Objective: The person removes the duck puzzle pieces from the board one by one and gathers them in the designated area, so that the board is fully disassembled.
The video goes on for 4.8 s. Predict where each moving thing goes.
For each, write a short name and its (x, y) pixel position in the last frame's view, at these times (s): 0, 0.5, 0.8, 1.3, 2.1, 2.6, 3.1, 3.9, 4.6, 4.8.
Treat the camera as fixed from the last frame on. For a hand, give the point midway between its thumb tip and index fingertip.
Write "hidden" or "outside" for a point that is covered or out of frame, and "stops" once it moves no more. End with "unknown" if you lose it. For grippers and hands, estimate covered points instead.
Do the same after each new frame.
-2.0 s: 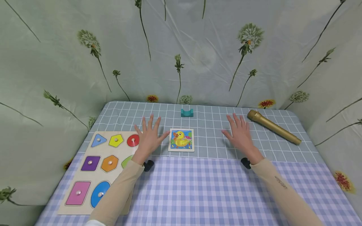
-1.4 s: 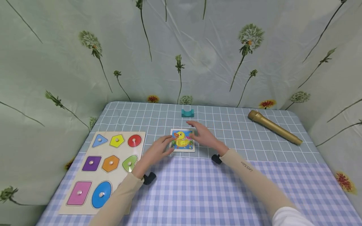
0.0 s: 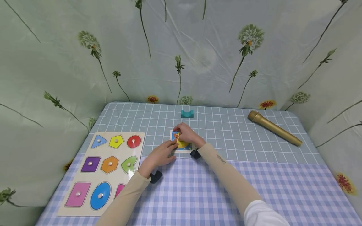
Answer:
puzzle piece with orange duck beak: (175, 135) (176, 134) (190, 132) (210, 134) stops
puzzle piece with yellow duck head: (182, 135) (182, 135) (182, 135) (182, 135) (182, 135) (182, 135) (182, 135) (207, 130) (216, 134) (215, 133)
left hand: (174, 151) (174, 151) (175, 151) (176, 150) (180, 150) stops
right hand: (176, 135) (173, 132) (187, 129) (208, 132) (184, 134) (180, 136) (180, 136) (206, 127) (217, 132) (217, 132)

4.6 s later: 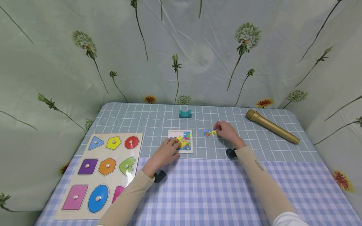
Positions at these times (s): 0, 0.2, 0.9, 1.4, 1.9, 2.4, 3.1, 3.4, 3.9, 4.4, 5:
blue and green corner puzzle piece: (187, 134) (187, 134) (187, 134) (188, 135) (187, 135) (186, 136) (207, 132) (224, 133) stops
right hand: (215, 131) (215, 131) (184, 137) (185, 138) (185, 138) (183, 135) (206, 130) (224, 129) (223, 131) (224, 131) (187, 139)

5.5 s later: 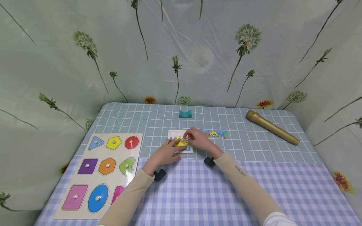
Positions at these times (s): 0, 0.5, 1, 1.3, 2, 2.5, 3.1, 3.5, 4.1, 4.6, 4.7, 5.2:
puzzle piece with duck tail and pink patch: (187, 139) (196, 139) (225, 141) stops
yellow duck body puzzle piece: (181, 141) (181, 141) (181, 141) (181, 141) (181, 141) (180, 141) (182, 139) (209, 138) (216, 141) stops
right hand: (185, 140) (195, 136) (224, 139) (224, 140) (197, 137) (181, 141) (183, 134) (208, 134) (216, 137) (217, 137) (216, 136) (184, 139)

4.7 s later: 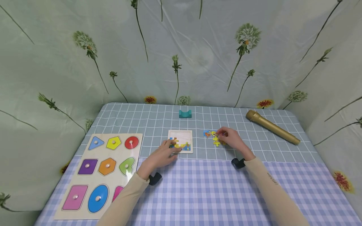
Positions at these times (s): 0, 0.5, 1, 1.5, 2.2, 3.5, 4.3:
blue and yellow duck chest puzzle piece: (174, 139) (174, 139) (174, 140) (179, 138) (207, 140) stops
blue water corner puzzle piece: (187, 148) (187, 148) (187, 148) (187, 148) (187, 148) (187, 147) (217, 147)
right hand: (216, 136) (184, 139) (174, 140) (179, 136) (207, 139) (186, 145) (216, 143)

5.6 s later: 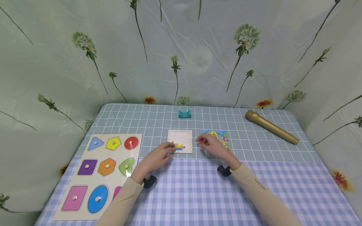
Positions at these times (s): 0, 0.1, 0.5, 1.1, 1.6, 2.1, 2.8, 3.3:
yellow and blue duck belly puzzle piece: (179, 147) (179, 147) (179, 147) (185, 145) (215, 148) (217, 150) stops
left hand: (172, 154) (171, 154) (170, 154) (170, 154) (170, 154) (170, 153) (164, 155) (164, 155)
right hand: (197, 144) (189, 145) (180, 148) (187, 143) (216, 146) (218, 148) (185, 145) (172, 146)

